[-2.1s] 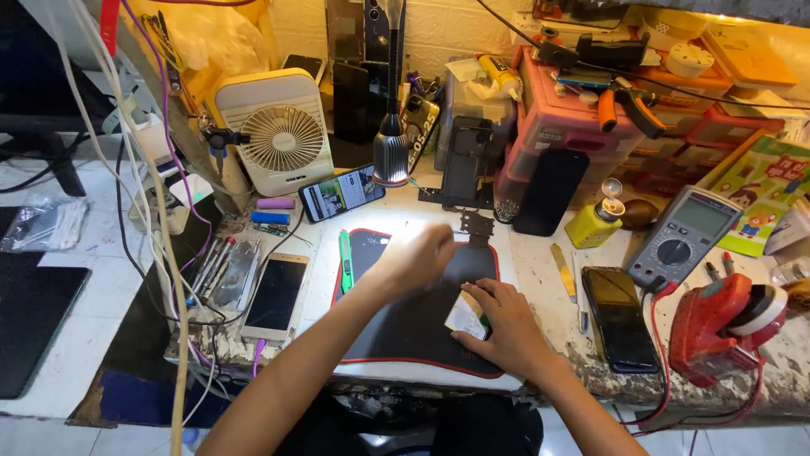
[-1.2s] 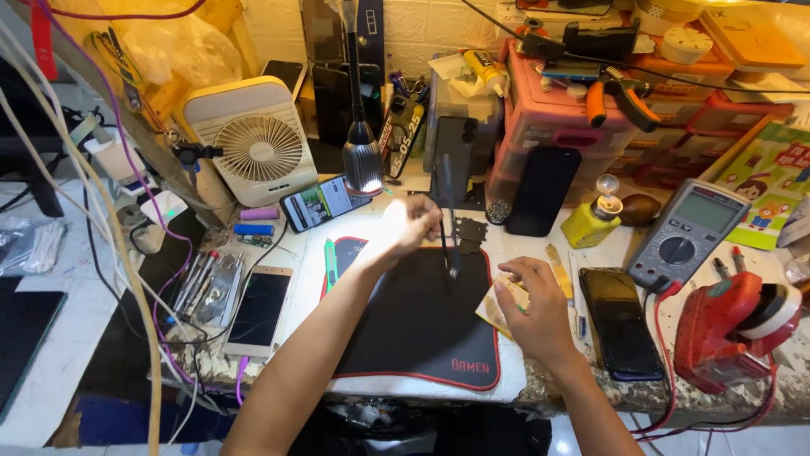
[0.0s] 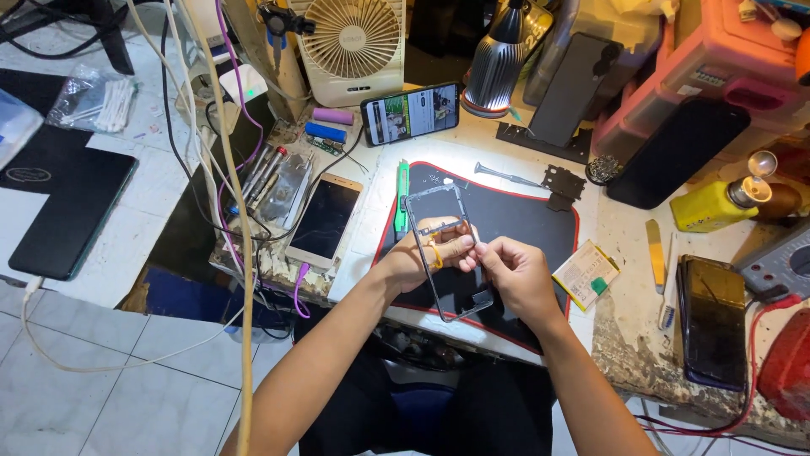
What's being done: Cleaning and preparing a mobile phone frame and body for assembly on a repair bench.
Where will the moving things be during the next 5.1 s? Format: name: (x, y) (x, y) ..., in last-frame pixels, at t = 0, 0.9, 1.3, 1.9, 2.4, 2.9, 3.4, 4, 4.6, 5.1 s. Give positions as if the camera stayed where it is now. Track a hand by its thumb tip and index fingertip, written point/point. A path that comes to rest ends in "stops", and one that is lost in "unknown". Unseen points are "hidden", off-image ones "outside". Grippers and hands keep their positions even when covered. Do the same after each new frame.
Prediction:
phone frame with orange flex cable: (448, 252) (501, 228) (494, 222) stops
blue-grey phone body with two camera rings: (572, 90) (572, 90) (575, 96) (443, 204) (439, 198) (439, 193) (435, 190) (425, 200) (440, 202) (441, 199)
left hand: (475, 237)/(475, 238) (472, 235)/(477, 224) (469, 235)/(481, 230) (459, 218)/(464, 216) (465, 202)/(463, 207) (466, 209)/(465, 203) (459, 191)/(454, 223) (457, 214)/(455, 230) (452, 204)/(458, 216) (453, 204)/(463, 225)
right hand: (479, 244)/(479, 267) (526, 239)/(530, 253) (572, 117)/(579, 128) (483, 220)/(468, 239) (475, 220)/(464, 234) (474, 211)/(464, 229) (472, 211)/(463, 216) (460, 213)/(453, 215) (461, 211)/(454, 213) (465, 212)/(460, 217)

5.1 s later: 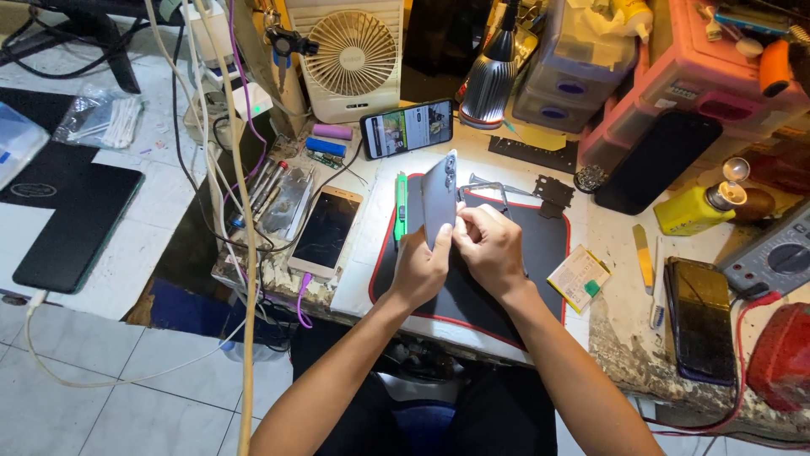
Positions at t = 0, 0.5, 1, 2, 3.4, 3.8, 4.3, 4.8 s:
blue-grey phone body with two camera rings: (439, 205) (423, 204) (421, 200) (398, 197) (407, 200) (399, 195) (401, 193) (394, 195)
left hand: (450, 210)/(460, 230) (459, 218)/(452, 206) (457, 209)/(463, 212) (378, 194)/(426, 189) (375, 193)/(437, 195) (365, 190)/(431, 189) (380, 198)/(426, 198) (361, 194)/(424, 189)
right hand: (460, 219)/(456, 224) (467, 220)/(459, 222) (479, 221)/(478, 245) (423, 356)/(449, 358) (434, 251)/(436, 252) (443, 262)/(441, 256) (415, 254)/(410, 252) (434, 266)/(426, 286)

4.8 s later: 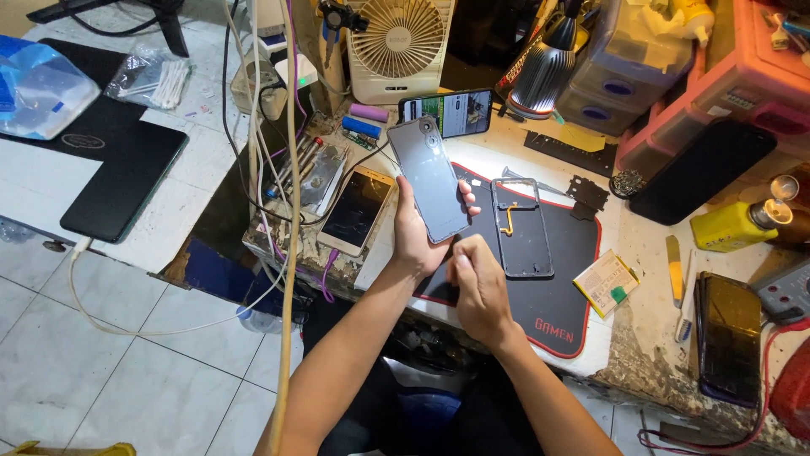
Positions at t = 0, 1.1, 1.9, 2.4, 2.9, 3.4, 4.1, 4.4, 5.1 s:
blue-grey phone body with two camera rings: (430, 180) (456, 190) (458, 195) (458, 197) (454, 192) stops
left hand: (397, 175)/(460, 177) (479, 204)/(459, 184) (482, 199)/(474, 223) (479, 201)/(477, 218) (478, 200)/(475, 202) (471, 204)/(469, 209) (472, 201)/(468, 197) stops
right hand: (464, 253)/(454, 273) (490, 212)/(480, 224) (489, 218)/(483, 220) (491, 218)/(487, 221) (490, 222)/(486, 220) (491, 216)/(487, 216) stops

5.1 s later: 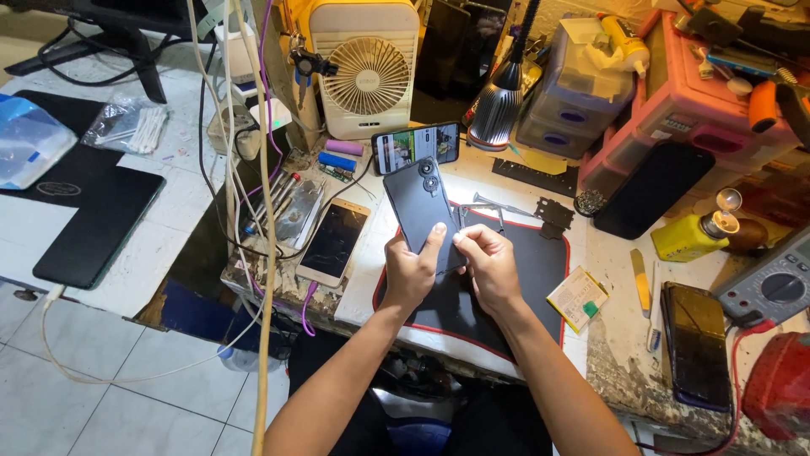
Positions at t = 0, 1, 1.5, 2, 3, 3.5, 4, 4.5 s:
blue-grey phone body with two camera rings: (424, 218) (409, 223) (404, 240) (407, 234) (409, 229) (405, 211) (411, 210) (404, 212)
left hand: (444, 227)/(439, 219) (426, 231)/(429, 230) (425, 261)/(421, 270) (424, 252)/(422, 271) (422, 248)/(425, 267) (426, 229)/(411, 259) (429, 227)/(427, 248) (420, 227)/(423, 236)
right hand: (456, 240)/(455, 240) (455, 251)/(450, 241) (441, 249)/(434, 249) (445, 242)/(439, 247) (462, 236)/(463, 250) (433, 369)/(413, 358) (442, 227)/(445, 218) (456, 221)/(458, 234)

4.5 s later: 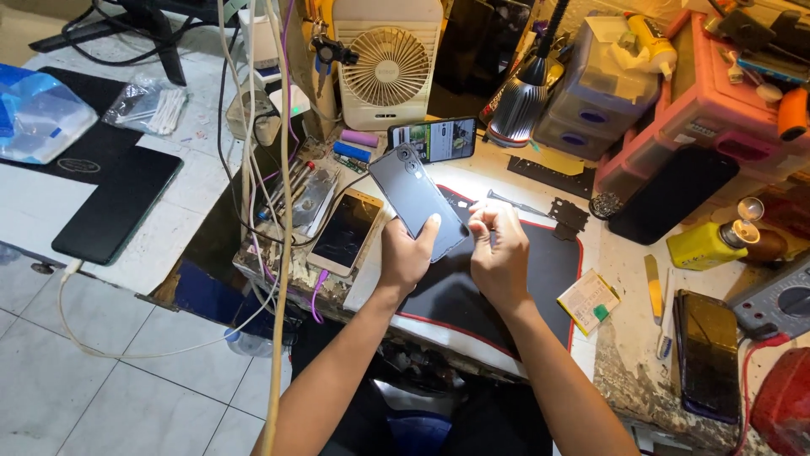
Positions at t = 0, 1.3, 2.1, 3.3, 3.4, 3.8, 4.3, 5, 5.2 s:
blue-grey phone body with two camera rings: (419, 204) (434, 218) (444, 228) (443, 231) (442, 230) (443, 230) (439, 231) stops
left hand: (434, 220)/(437, 229) (457, 221)/(451, 237) (473, 227)/(464, 234) (472, 231)/(462, 227) (468, 231)/(459, 229) (470, 233)/(461, 223) (464, 232)/(457, 229) (452, 228)/(453, 231) (453, 232)/(452, 233)
right hand: (472, 215)/(474, 228) (456, 223)/(452, 212) (464, 227)/(462, 218) (466, 225)/(461, 220) (464, 224)/(459, 221) (463, 225)/(457, 222) (466, 221)/(457, 221) (460, 212)/(463, 215) (481, 204)/(471, 216)

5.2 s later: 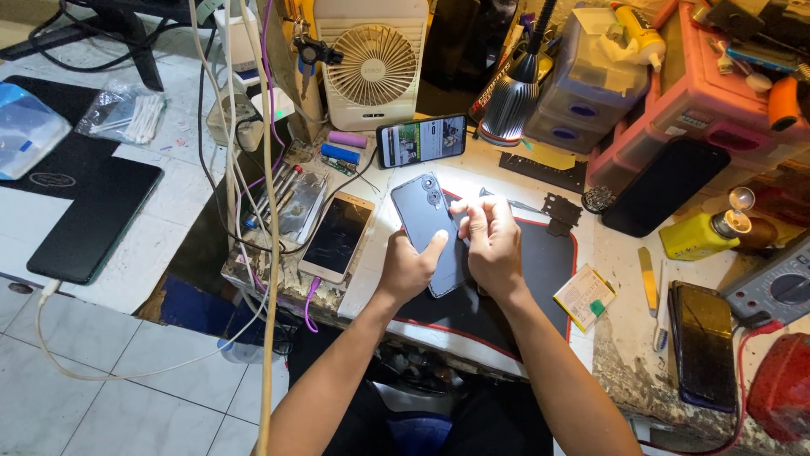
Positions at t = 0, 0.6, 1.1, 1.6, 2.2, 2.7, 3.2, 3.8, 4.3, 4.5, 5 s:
blue-grey phone body with two camera rings: (429, 236) (434, 234) (438, 237) (443, 239) (440, 238) (439, 251) (433, 250) (435, 257) (436, 246) (438, 248) (445, 250)
left hand: (448, 234)/(447, 235) (453, 232)/(444, 253) (455, 232)/(448, 252) (459, 237)/(455, 245) (462, 232)/(447, 259) (452, 224)/(428, 257) (431, 227)/(417, 253) (438, 234)/(408, 266) (464, 221)/(438, 252) (461, 220)/(437, 250) (460, 228)/(445, 248)
right hand: (475, 205)/(465, 217) (462, 220)/(457, 201) (470, 209)/(468, 210) (497, 193)/(490, 198) (461, 215)/(457, 211) (475, 211)/(472, 213) (476, 378)/(488, 388) (417, 385)/(411, 379) (468, 238)/(462, 226) (455, 235)/(453, 236) (466, 222)/(461, 236)

